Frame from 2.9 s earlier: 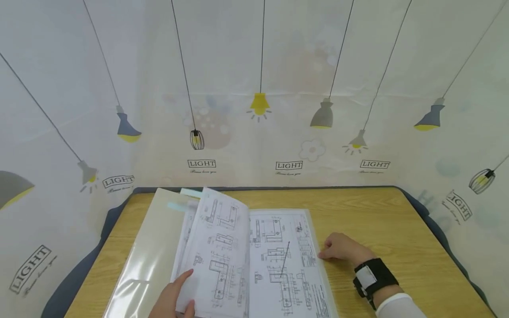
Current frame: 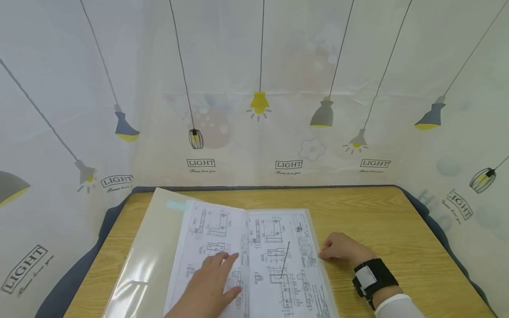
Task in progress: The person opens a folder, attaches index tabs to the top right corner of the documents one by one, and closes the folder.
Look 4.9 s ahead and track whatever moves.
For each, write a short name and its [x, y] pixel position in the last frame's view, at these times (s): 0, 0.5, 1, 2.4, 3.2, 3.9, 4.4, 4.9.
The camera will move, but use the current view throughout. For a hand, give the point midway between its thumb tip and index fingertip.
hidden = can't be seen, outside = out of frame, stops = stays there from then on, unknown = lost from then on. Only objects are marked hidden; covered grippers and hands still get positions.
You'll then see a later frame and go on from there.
pad of light blue index tabs: hidden hidden hidden hidden hidden hidden [277, 308] [281, 276]
left hand: [241, 267] [274, 251] [253, 245] [248, 252] [247, 253] [247, 253] [249, 256] [267, 270]
right hand: [321, 251] [321, 251] [321, 251] [295, 265] unknown

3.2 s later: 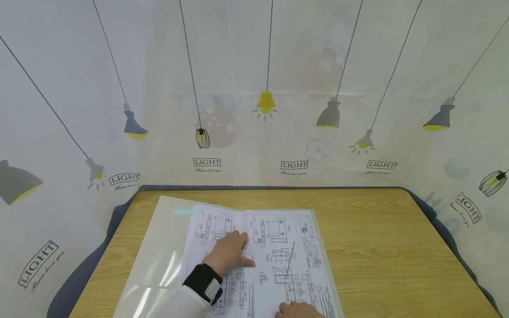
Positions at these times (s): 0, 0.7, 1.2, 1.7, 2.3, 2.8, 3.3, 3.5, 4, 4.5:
pad of light blue index tabs: hidden hidden [282, 308] [286, 276] [281, 275] [277, 273] [277, 274] [278, 277] stops
left hand: [252, 253] [252, 252] [254, 256] [272, 269] [271, 269] [268, 267] [269, 269] [270, 269] [272, 272] [272, 274]

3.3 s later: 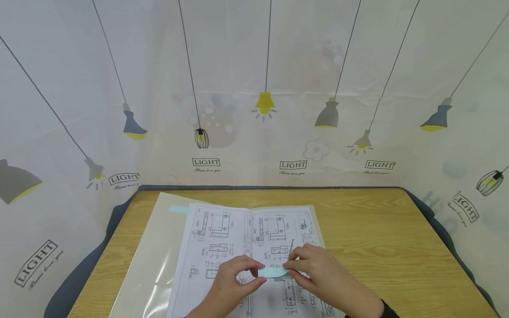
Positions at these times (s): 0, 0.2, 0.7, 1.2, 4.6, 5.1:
single light blue index tab: [276, 271] [275, 273] [276, 275] [279, 276] [290, 245] [296, 237]
right hand: [285, 266] [285, 264] [287, 267] [283, 263] [298, 243] [304, 236]

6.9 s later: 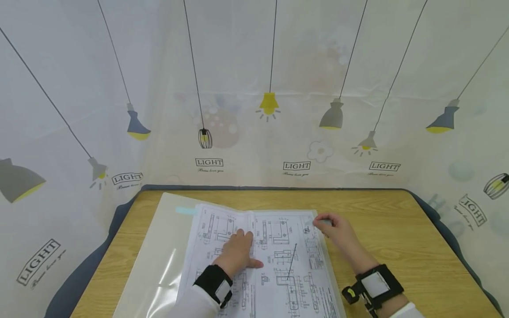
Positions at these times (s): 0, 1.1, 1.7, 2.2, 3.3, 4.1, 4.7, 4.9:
left hand: [259, 248] [259, 248] [259, 248] [258, 248] [258, 247] [286, 246] [307, 229] [311, 228]

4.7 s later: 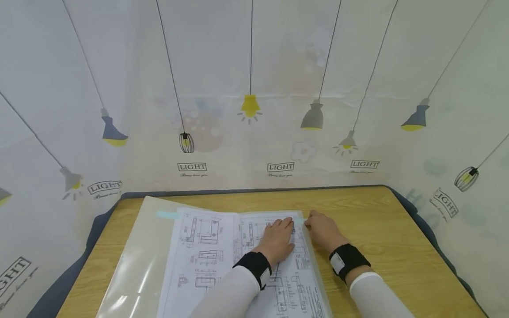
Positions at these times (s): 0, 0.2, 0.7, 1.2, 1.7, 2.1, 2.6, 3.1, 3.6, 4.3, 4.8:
left hand: [293, 229] [296, 228] [296, 229] [296, 229] [293, 231] [274, 244] [244, 261] [237, 271] stops
right hand: [306, 221] [306, 220] [303, 220] [314, 223] [316, 223] [317, 222] [316, 222] [316, 222] [314, 220] [313, 250] [313, 255]

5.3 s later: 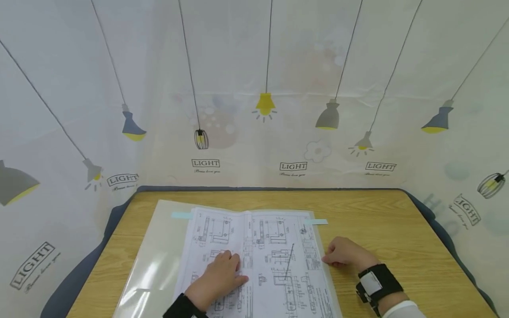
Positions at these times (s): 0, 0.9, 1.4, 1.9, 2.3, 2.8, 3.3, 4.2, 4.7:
beige folder with technical drawings: [234, 266] [234, 266] [234, 265] [238, 263] [272, 265] [283, 255] [288, 260] stops
left hand: [245, 270] [142, 264] [143, 270] [151, 249] [213, 247] [267, 271] [275, 276] [277, 280] [274, 275]
right hand: [324, 256] [324, 256] [324, 256] [324, 257] [324, 257] [326, 253] [343, 235] [336, 238] [332, 238]

